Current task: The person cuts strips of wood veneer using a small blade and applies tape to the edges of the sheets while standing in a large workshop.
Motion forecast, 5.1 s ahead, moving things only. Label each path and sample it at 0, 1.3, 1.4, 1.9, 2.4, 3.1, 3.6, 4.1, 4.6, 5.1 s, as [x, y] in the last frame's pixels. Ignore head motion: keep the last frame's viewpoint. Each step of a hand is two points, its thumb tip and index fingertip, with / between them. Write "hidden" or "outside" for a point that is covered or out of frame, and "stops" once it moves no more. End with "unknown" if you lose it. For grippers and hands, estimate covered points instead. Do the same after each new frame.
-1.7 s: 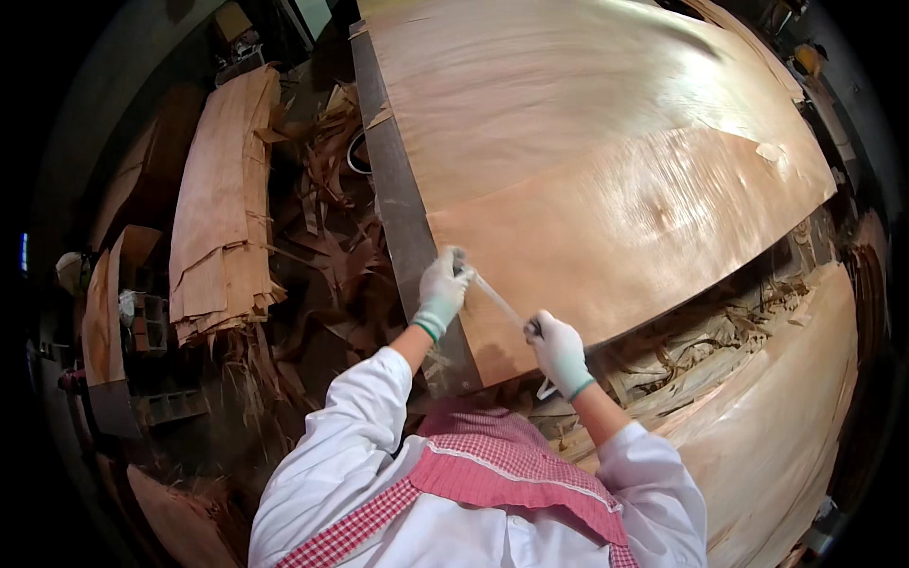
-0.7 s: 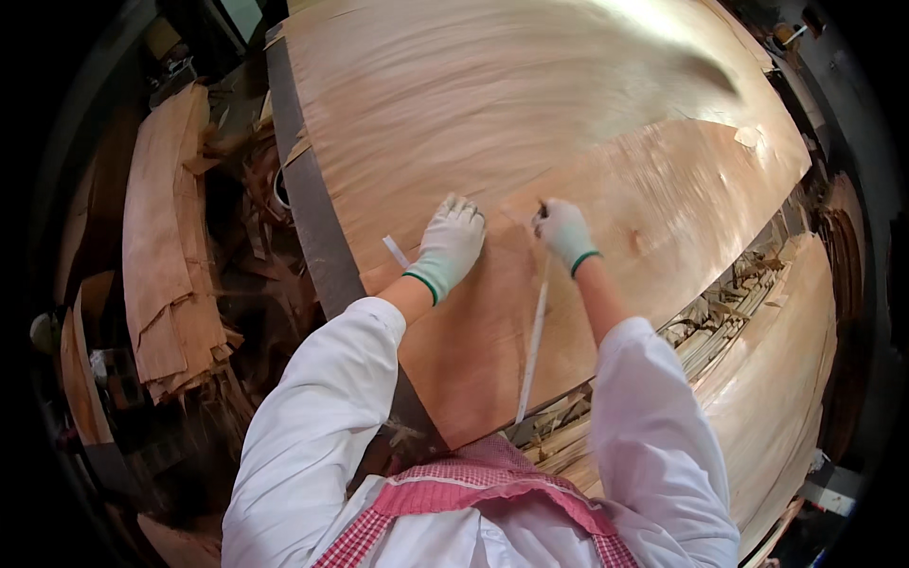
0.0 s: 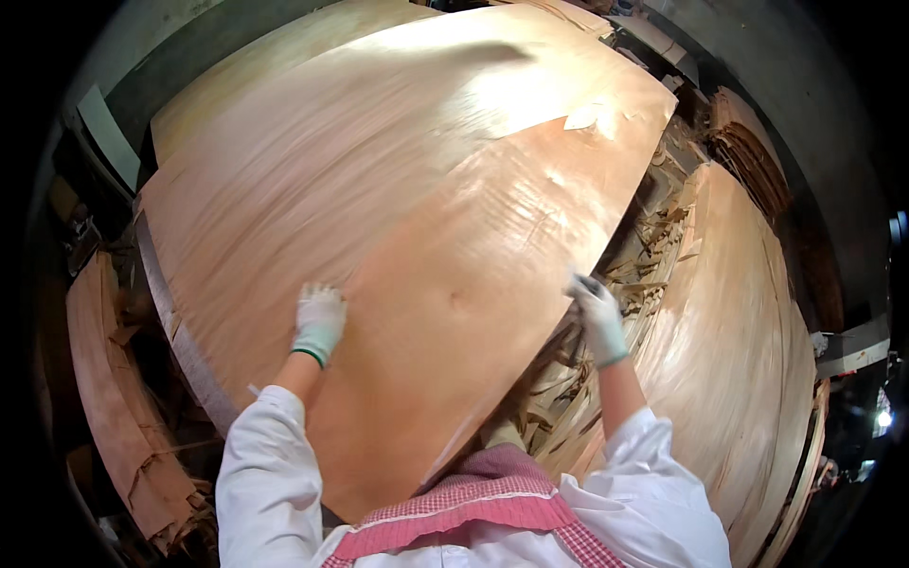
small dark cutting blade: [589, 285] [552, 186] [551, 183] [590, 165] [594, 152] [582, 123] [612, 143] [640, 136] [621, 135] [612, 122]
white tape strip: hidden [543, 193] [542, 192] [583, 190] [586, 177] [595, 165] [607, 169] [623, 137] [617, 135] [624, 142]
left hand: [349, 306]/[339, 293] [494, 138]/[485, 130] [497, 153]/[485, 140] [569, 148]/[563, 133] [562, 145]/[559, 137] [563, 131]/[561, 124] [598, 138]/[591, 129] [634, 128]/[632, 132] [592, 108]/[590, 108] [594, 117]/[583, 103]
right hand: [575, 281]/[575, 278] [528, 169]/[530, 174] [529, 170]/[531, 174] [572, 149]/[574, 154] [573, 139]/[574, 146] [580, 129]/[581, 132] [595, 132]/[596, 135] [637, 138]/[635, 135] [616, 135]/[617, 138] [612, 123]/[613, 123]

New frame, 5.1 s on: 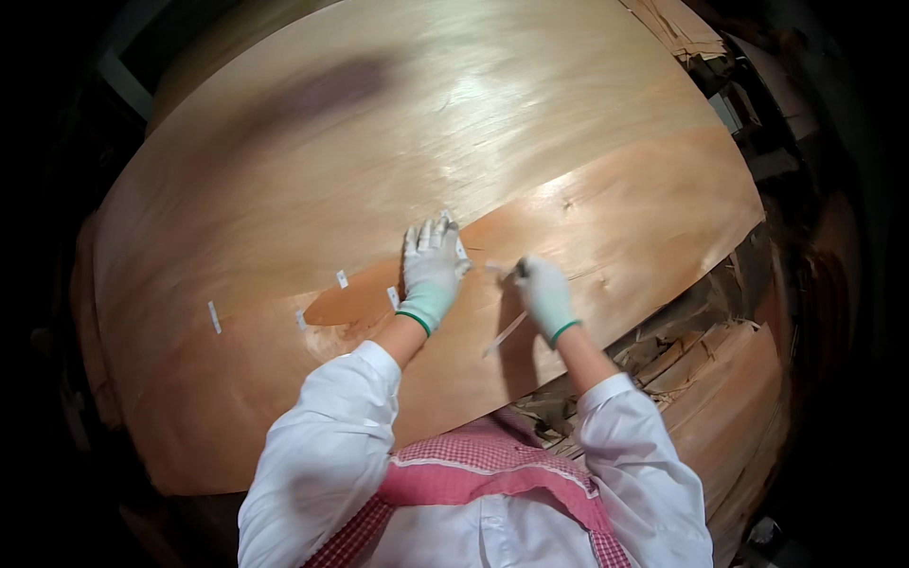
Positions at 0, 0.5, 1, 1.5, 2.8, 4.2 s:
small dark cutting blade: [521, 270] [591, 185] [659, 250] [690, 237] [690, 180] [737, 156]
white tape strip: [511, 327] [579, 237] [647, 275] [683, 248] [662, 159] hidden
left hand: [467, 257]/[453, 221] [529, 214]/[531, 188] [644, 268]/[643, 239] [685, 236]/[675, 231] [649, 142]/[639, 125] [698, 139]/[698, 129]
right hand: [517, 273]/[524, 272] [584, 191]/[590, 193] [647, 246]/[646, 252] [685, 238]/[680, 236] [679, 175]/[678, 185] [732, 157]/[733, 161]

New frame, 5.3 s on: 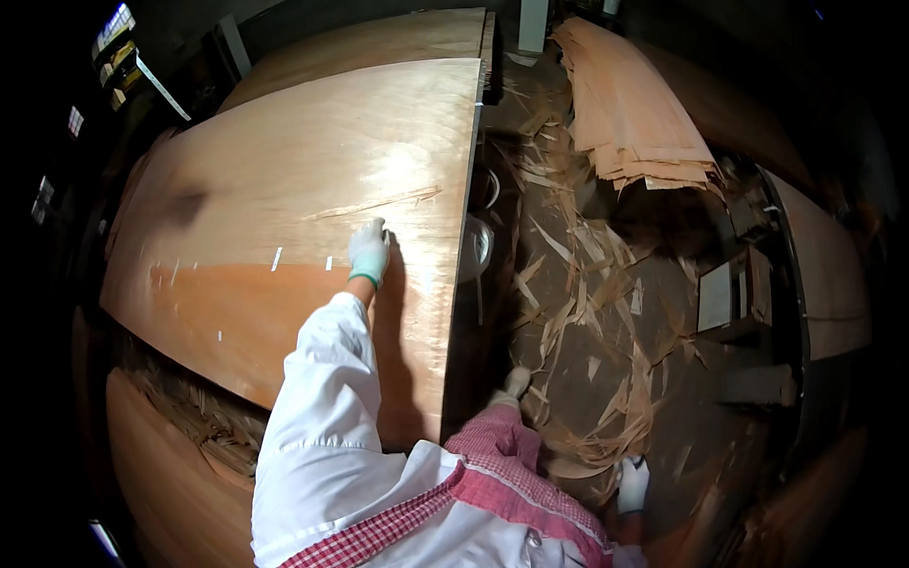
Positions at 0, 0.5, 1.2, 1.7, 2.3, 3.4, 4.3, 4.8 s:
small dark cutting blade: [636, 461] [578, 374] [477, 238] [484, 329] [491, 439] [545, 300] [482, 217] [375, 239]
large taped veneer sheet: [284, 220] [284, 220] [284, 220] [284, 220] [284, 220] [284, 220] [299, 235] [297, 195]
long bamboo stick: hidden hidden outside outside outside [329, 403] [285, 270] [285, 270]
thin veneer sliver: [381, 203] [372, 211] [481, 489] outside hidden hidden hidden hidden
left hand: [385, 231]/[382, 222] [402, 199]/[401, 203] [520, 472]/[506, 472] outside outside [482, 397]/[492, 402] [423, 438]/[425, 451] [430, 258]/[414, 273]
right hand: [627, 458]/[626, 457] [646, 307]/[642, 311] [479, 245]/[480, 248] [490, 376]/[489, 376] [501, 446]/[495, 437] [545, 316]/[550, 313] [484, 228]/[490, 227] [367, 256]/[364, 260]

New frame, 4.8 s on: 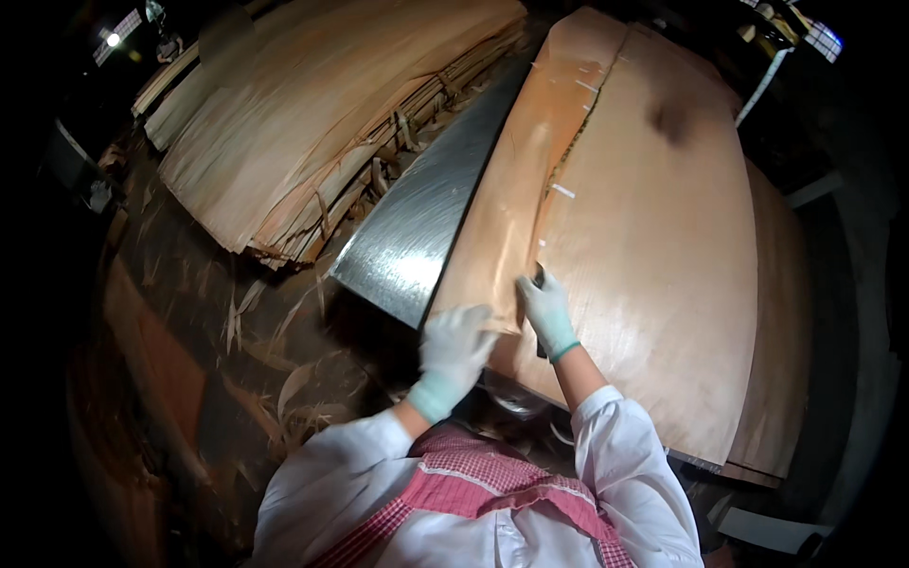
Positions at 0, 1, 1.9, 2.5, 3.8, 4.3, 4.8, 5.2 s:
small dark cutting blade: [540, 291] [621, 345] [617, 352] [659, 379] [449, 286] [412, 218] [411, 235] [488, 168]
large taped veneer sheet: [632, 227] [657, 229] [665, 242] [683, 243] [717, 245] stops
long bamboo stick: [564, 159] [534, 393] [586, 423] [624, 449] [638, 435] stops
long pale veneer strip: hidden [554, 210] [565, 238] [429, 281] [239, 378] hidden hidden hidden
left hand: [489, 337]/[478, 315] [548, 396]/[539, 405] [533, 361]/[546, 351] [294, 336]/[285, 315] [260, 393]/[259, 389] [230, 278]/[232, 273] [265, 207]/[266, 210] [346, 103]/[348, 105]
right hand: [522, 277]/[523, 274] [601, 344]/[603, 346] [601, 349]/[598, 357] [644, 372]/[645, 372] [438, 282]/[443, 289] [401, 216]/[416, 223] [405, 235]/[415, 243] [481, 169]/[484, 180]

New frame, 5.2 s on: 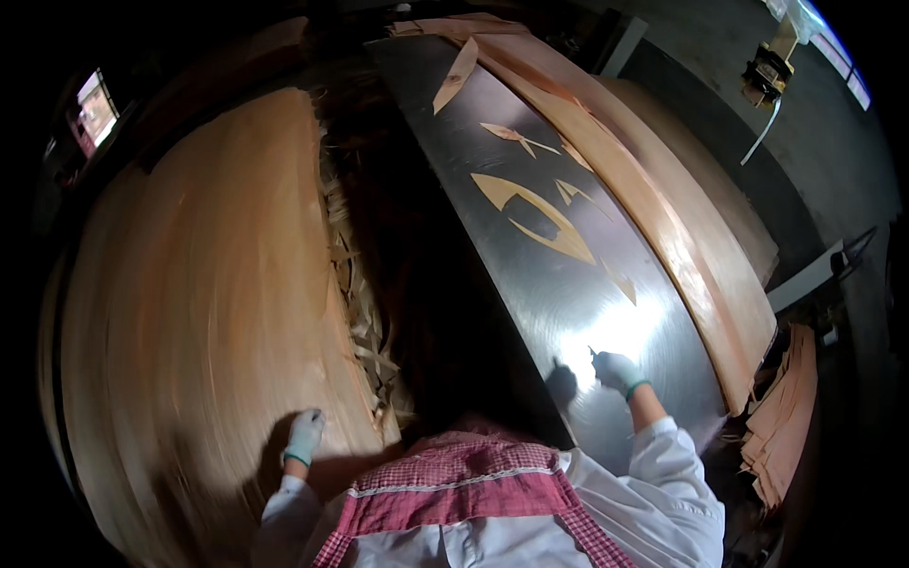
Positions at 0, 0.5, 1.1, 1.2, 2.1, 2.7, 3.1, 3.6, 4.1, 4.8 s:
small dark cutting blade: [594, 356] [561, 314] [519, 263] [497, 246] [468, 151] [495, 378] [500, 506] outside outside [752, 437]
eye-shaped veneer scrap with hole: [533, 219] [467, 191] hidden hidden hidden hidden hidden hidden hidden hidden
leaf-shaped veneer scrap with knot: [456, 75] [456, 75] [457, 78] [458, 78] [423, 92] [503, 287] [581, 459] hidden hidden hidden
left hand: [323, 415]/[319, 411] [375, 181]/[374, 181] [438, 123]/[433, 124] [438, 123]/[435, 124] [438, 170]/[445, 174] [465, 272]/[468, 286] [538, 421]/[539, 428] [643, 514]/[642, 515] [683, 497]/[679, 497] [855, 364]/[859, 349]
right hand: [595, 364]/[601, 368] [510, 261]/[516, 257] [513, 263]/[510, 269] [493, 246]/[492, 254] [457, 147]/[456, 154] [489, 366]/[493, 374] [502, 498]/[501, 499] outside [679, 563]/[673, 563] [750, 434]/[744, 439]

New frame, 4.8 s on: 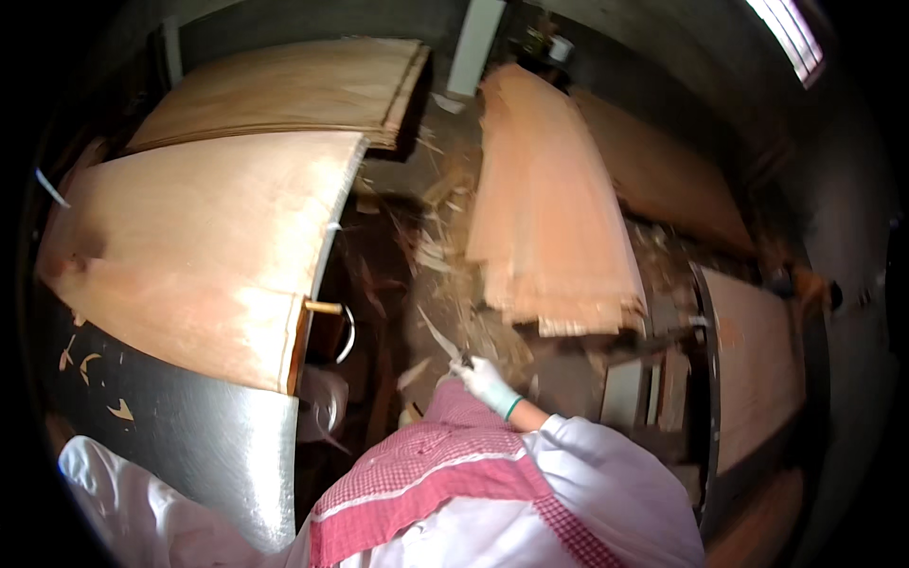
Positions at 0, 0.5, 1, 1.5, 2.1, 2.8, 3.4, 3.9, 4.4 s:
small dark cutting blade: [466, 361] [386, 245] [357, 234] [303, 247] [274, 228] [344, 44] [387, 35] [405, 33] [409, 26]
large taped veneer sheet: [185, 234] [185, 234] [185, 234] [171, 244] [193, 208] [251, 120] [275, 98] [316, 81] [321, 74]
long bamboo stick: [324, 307] [324, 307] [324, 307] [329, 273] [336, 235] [394, 56] [427, 44] [435, 40] [440, 29]
left hand: [89, 389]/[63, 303] [200, 169]/[164, 146] [297, 354]/[291, 372] [306, 324]/[316, 322] [343, 229]/[343, 243] [309, 214]/[305, 218] [332, 168]/[326, 174] [363, 140]/[358, 146] [372, 138]/[372, 139]
right hand: [451, 366]/[454, 374] [380, 252]/[388, 262] [351, 243]/[359, 250] [302, 259]/[309, 264] [264, 234]/[273, 237] [339, 49]/[342, 55] [385, 39]/[387, 40] [403, 37]/[405, 37] [408, 29]/[408, 28]

